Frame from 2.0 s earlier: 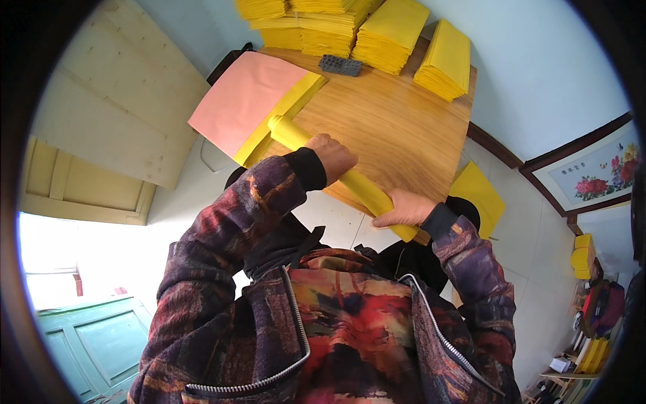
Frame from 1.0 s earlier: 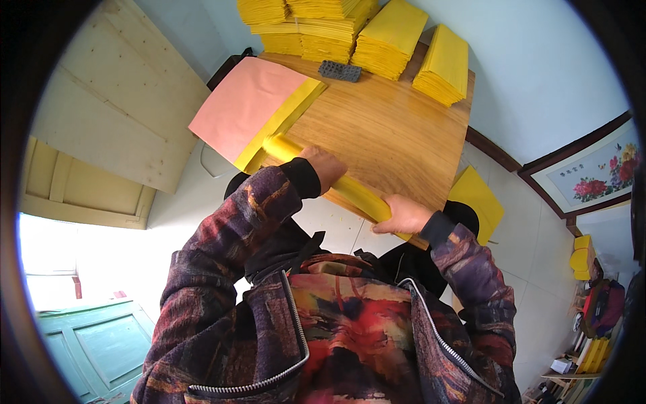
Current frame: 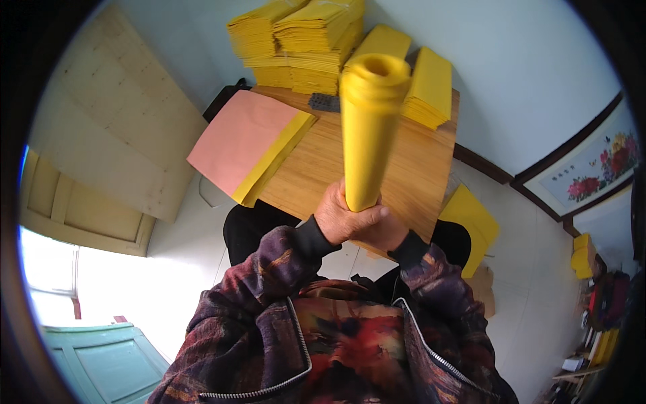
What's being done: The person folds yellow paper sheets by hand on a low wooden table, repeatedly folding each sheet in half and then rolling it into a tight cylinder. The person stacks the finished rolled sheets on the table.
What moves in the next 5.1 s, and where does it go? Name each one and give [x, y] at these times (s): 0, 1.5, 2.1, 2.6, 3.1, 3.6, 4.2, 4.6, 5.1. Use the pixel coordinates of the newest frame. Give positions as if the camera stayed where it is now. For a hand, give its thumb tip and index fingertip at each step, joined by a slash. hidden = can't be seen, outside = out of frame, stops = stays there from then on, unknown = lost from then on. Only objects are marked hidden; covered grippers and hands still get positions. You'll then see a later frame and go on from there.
bundle of yellow paper sheets: [367, 162] [363, 167] [339, 174] [384, 140] [370, 158] [372, 158] [366, 162] [359, 155] [362, 161]
left hand: [383, 212]/[376, 201] [330, 176]/[327, 168] [340, 164]/[343, 156] [405, 177]/[387, 130] [393, 189]/[382, 159] [386, 197]/[379, 174] [387, 203]/[381, 181] stops
right hand: [341, 229]/[340, 204] [386, 215]/[397, 205] [338, 187]/[350, 165] [347, 177]/[353, 148] [346, 187]/[348, 166] [366, 182]/[348, 175] [345, 206]/[352, 179] stops

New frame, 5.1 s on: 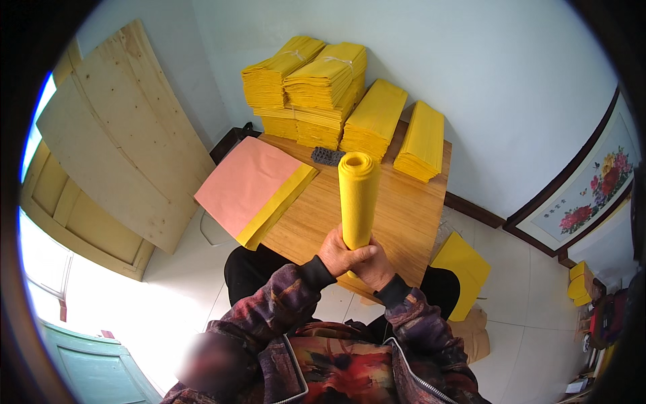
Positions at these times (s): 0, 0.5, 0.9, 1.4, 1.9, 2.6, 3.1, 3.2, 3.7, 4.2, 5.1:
bundle of yellow paper sheets: [357, 214] [357, 218] [360, 215] [367, 213] [368, 197] [363, 220] [368, 220] [367, 219] [366, 218] [334, 218] [328, 224]
left hand: [375, 250]/[372, 236] [370, 246]/[366, 229] [372, 248]/[367, 225] [372, 247]/[366, 221] [375, 242]/[371, 207] [375, 249]/[369, 212] [375, 254]/[370, 215] [376, 252]/[371, 215] [375, 251]/[372, 220] [342, 223]/[351, 215] [332, 227]/[346, 224]
right hand: [338, 255]/[346, 230] [392, 235]/[408, 180] [356, 231]/[352, 153] [390, 214]/[402, 148] [353, 236]/[353, 213] [347, 245]/[350, 210] [348, 250]/[350, 212] [347, 249]/[348, 212] [344, 247]/[346, 215] [371, 262]/[358, 234] [354, 264]/[356, 244]

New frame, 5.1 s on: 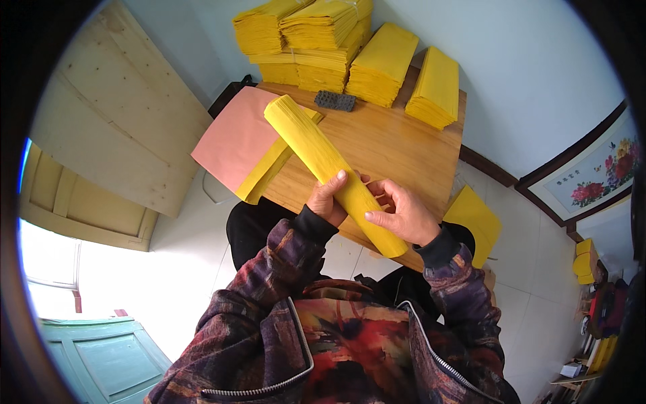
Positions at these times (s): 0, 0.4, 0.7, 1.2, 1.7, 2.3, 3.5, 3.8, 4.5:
bundle of yellow paper sheets: [335, 172] [337, 177] [340, 174] [343, 173] [344, 175] stops
left hand: [340, 174]/[355, 171] [339, 181]/[354, 163] [340, 181]/[358, 166] [342, 177]/[353, 167] [344, 178]/[353, 167] [347, 177]/[355, 168] [356, 180]/[360, 172] stops
right hand: [365, 216]/[367, 194] [362, 219]/[366, 203] [363, 216]/[370, 205] [364, 210]/[371, 201] [376, 193]/[377, 183] [368, 200]/[373, 176] [362, 204]/[366, 191] stops

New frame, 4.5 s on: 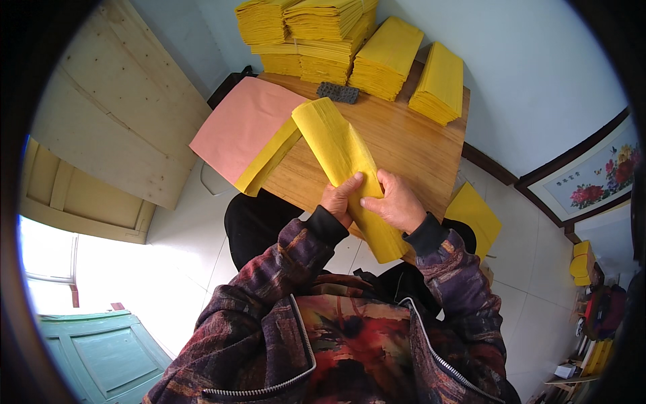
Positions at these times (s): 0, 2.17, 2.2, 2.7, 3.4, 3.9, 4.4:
bundle of yellow paper sheets: [350, 171] [383, 183] [384, 181] [375, 169] [380, 176] [383, 173] [382, 167]
left hand: [357, 174]/[362, 167] [314, 175]/[350, 185] [306, 175]/[342, 182] [365, 222]/[377, 197] [351, 250]/[371, 216] [353, 249]/[369, 218] [354, 252]/[370, 224]
right hand: [365, 200]/[368, 188] [406, 170]/[406, 162] [406, 167]/[405, 159] [406, 137]/[404, 134] [408, 128]/[403, 123] [426, 183]/[429, 170] [396, 226]/[398, 213]

